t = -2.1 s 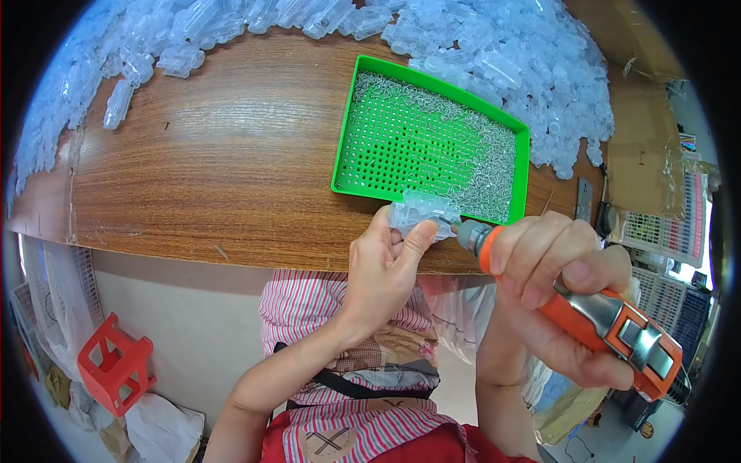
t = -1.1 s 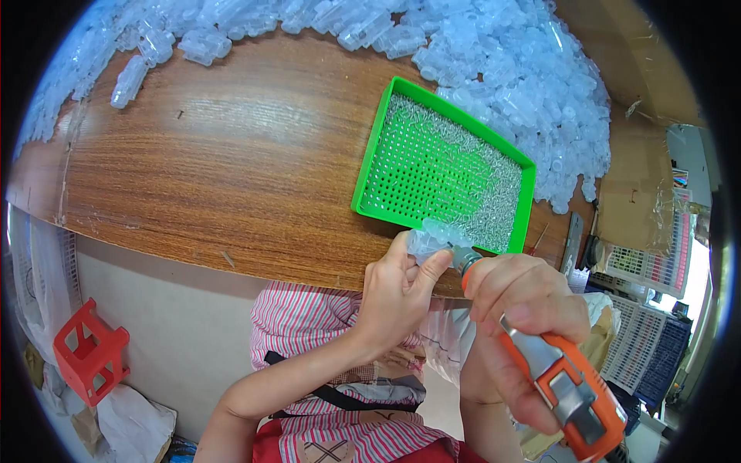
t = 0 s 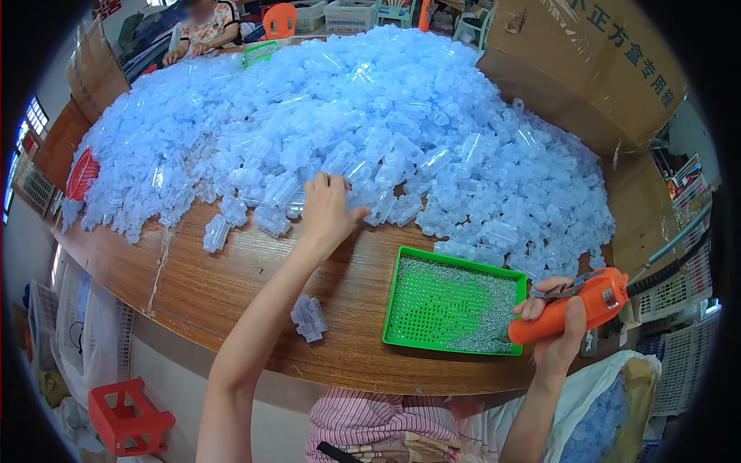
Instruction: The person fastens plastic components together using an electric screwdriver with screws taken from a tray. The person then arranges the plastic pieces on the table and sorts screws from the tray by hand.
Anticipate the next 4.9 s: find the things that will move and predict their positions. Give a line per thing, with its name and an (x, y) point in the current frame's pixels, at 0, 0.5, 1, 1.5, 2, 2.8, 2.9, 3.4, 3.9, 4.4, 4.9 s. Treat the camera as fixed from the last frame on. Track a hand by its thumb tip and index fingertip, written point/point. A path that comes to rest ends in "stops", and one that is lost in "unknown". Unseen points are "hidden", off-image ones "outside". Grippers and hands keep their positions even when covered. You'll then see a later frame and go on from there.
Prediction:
orange electric screwdriver: (570, 310) (558, 313) (540, 314) (526, 310) (532, 332) (484, 396) (479, 401) (526, 366) (571, 344) (576, 352) (570, 347)
clear plastic component: hidden (398, 307) (425, 395) (413, 396) (433, 359) (444, 356) (445, 357) (445, 357) (328, 308) stops
clear plastic component: (381, 208) (381, 208) (381, 208) (381, 208) (381, 208) (381, 208) (381, 208) (381, 208) (381, 208) (382, 209) (393, 315)
left hand: (362, 206)/(344, 182) (400, 311)/(399, 289) (428, 400)/(435, 385) (411, 392)/(425, 379) (435, 368)/(430, 350) (439, 363)/(433, 350) (439, 364)/(433, 349) (440, 368)/(434, 353) (323, 308)/(306, 282) (385, 220)/(362, 194) (419, 340)/(399, 309)
right hand: (582, 298)/(546, 285) (588, 308)/(530, 290) (575, 324)/(508, 292) (556, 318)/(494, 290) (579, 354)/(513, 304) (496, 457)/(463, 373) (480, 462)/(455, 378) (592, 410)/(521, 336) (609, 361)/(551, 316) (605, 377)/(552, 329) (601, 369)/(547, 317)

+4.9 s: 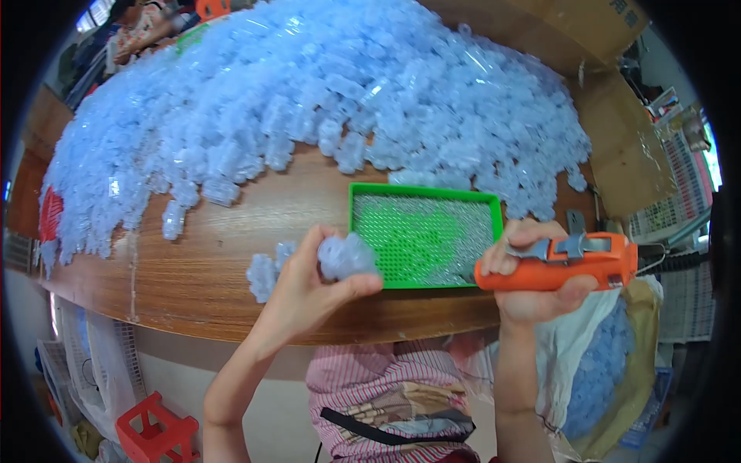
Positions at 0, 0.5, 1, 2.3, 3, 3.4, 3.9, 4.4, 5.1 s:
orange electric screwdriver: (556, 265) (505, 247) (501, 246) (452, 335) (558, 264) (566, 266) (554, 262) (517, 238) (507, 237)
clear plastic component: (346, 257) (415, 310) (408, 297) (409, 294) (303, 257) stops
clear plastic component: hidden hidden hidden hidden hidden (222, 157) (291, 225) (391, 349) (402, 311)
left hand: (375, 279)/(351, 248) (409, 318)/(415, 304) (404, 303)/(407, 290) (408, 302)/(405, 295) (305, 252)/(288, 235) (226, 174)/(208, 150) (312, 246)/(290, 186) (384, 330)/(409, 326) (409, 320)/(413, 308)
right hand: (599, 290)/(521, 232) (535, 265)/(468, 221) (542, 267)/(471, 223) (478, 410)/(421, 304) (609, 280)/(536, 233) (607, 285)/(541, 239) (593, 282)/(527, 235) (539, 247)/(476, 213) (532, 241)/(469, 214)

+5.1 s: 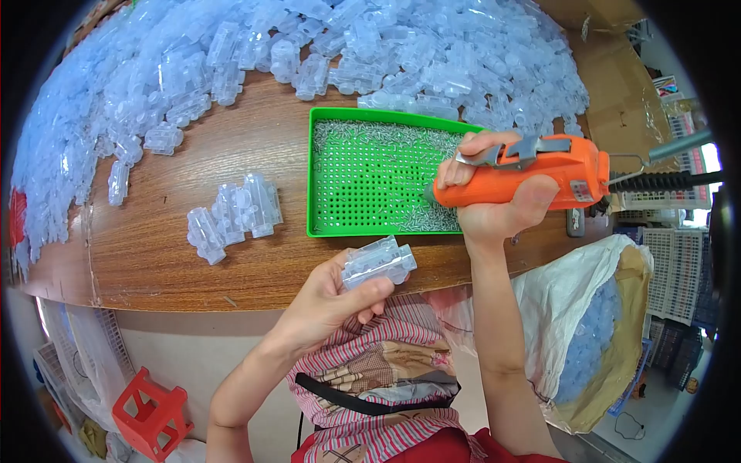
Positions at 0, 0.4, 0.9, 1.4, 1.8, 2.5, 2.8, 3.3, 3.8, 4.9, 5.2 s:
orange electric screwdriver: (521, 177) (565, 298) (521, 308) (480, 329) (474, 293) (590, 208) (582, 212) (578, 206) (575, 212) (511, 164) (509, 164)
clear plastic component: (377, 265) (383, 241) (386, 241) (387, 242) (391, 240) (173, 249) stops
clear plastic component: (163, 139) (163, 139) (163, 139) (163, 139) (163, 139) (163, 139) (164, 141) (196, 174) (294, 235) (392, 246) (389, 243)
left hand: (387, 280)/(391, 262) (392, 256)/(387, 244) (389, 255)/(392, 249) (390, 255)/(394, 249) (394, 255)/(395, 251) (148, 241)/(132, 230) (151, 162)/(148, 127) (183, 210)/(169, 154) (237, 220)/(299, 201) (390, 258)/(393, 249) (386, 256)/(389, 247)
right hand: (561, 186)/(466, 144) (642, 392)/(582, 251) (587, 415)/(490, 263) (465, 418)/(414, 294) (545, 357)/(436, 242) (654, 230)/(557, 155) (650, 244)/(547, 159) (643, 238)/(545, 156) (641, 247)/(538, 166) (564, 177)/(463, 127) (567, 189)/(463, 124)

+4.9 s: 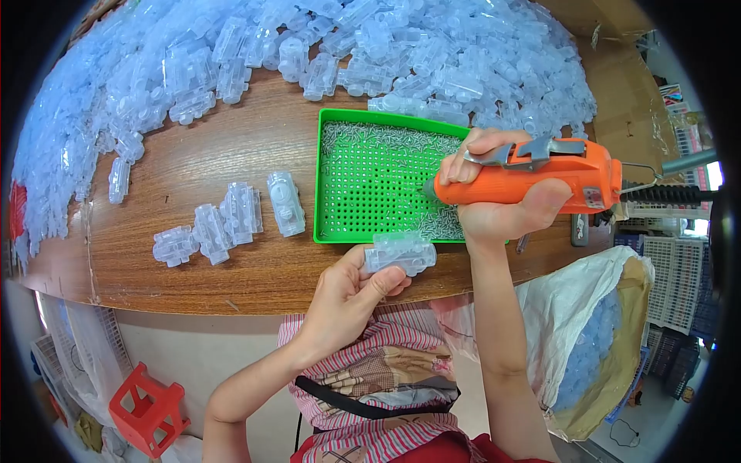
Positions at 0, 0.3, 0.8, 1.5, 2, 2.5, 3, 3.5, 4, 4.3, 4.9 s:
orange electric screwdriver: (527, 179) (525, 180) (524, 325) (550, 298) (597, 193) (596, 206) (585, 203) (554, 189) (527, 176) (524, 176) (583, 308)
clear plastic component: (399, 255) (396, 251) (394, 250) (397, 250) (151, 204) (172, 214) stops
clear plastic component: (119, 179) (119, 179) (119, 179) (119, 179) (119, 179) (119, 181) (146, 174) (363, 285) (376, 286) (390, 272) (392, 267)
left hand: (398, 267)/(400, 258) (393, 265)/(396, 256) (395, 264)/(396, 255) (400, 269)/(401, 254) (144, 207)/(138, 219) (114, 185)/(101, 190) (147, 198)/(110, 160) (343, 275)/(370, 265) (372, 296)/(383, 275) (390, 286)/(390, 265) (391, 284)/(385, 258)
right hand: (580, 197)/(479, 138) (582, 211)/(480, 135) (580, 429)/(496, 293) (642, 390)/(523, 244) (650, 194)/(574, 147) (649, 214)/(570, 160) (636, 214)/(563, 164) (609, 207)/(508, 147) (574, 187)/(472, 144) (576, 185)/(472, 141) (651, 390)/(585, 254)

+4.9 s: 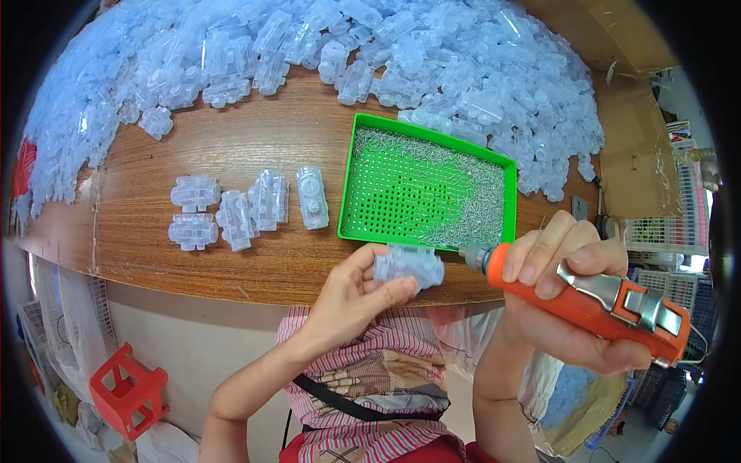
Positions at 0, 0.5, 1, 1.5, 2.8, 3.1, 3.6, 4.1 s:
orange electric screwdriver: (585, 301) (600, 265) (603, 291) (545, 306) (581, 188) (594, 166) (599, 147) (596, 60)
clear plastic component: (311, 197) (311, 197) (311, 197) (311, 197) (311, 197) (311, 197) (313, 186) (387, 253)
clear plastic component: (408, 269) (394, 283) (400, 261) (403, 252) (241, 260) (231, 256) (236, 295) (236, 295)
left hand: (407, 284)/(403, 259) (374, 293)/(375, 267) (400, 275)/(392, 255) (411, 265)/(401, 251) (281, 268)/(261, 242) (253, 256)/(229, 227) (306, 221)/(318, 140) (332, 236)/(393, 225)
right hand: (644, 376)/(588, 254) (649, 337)/(586, 219) (644, 374)/(598, 255) (604, 397)/(529, 268) (625, 182)/(555, 144) (582, 140)/(568, 120) (526, 174)/(550, 131) (393, 324)/(445, 227)

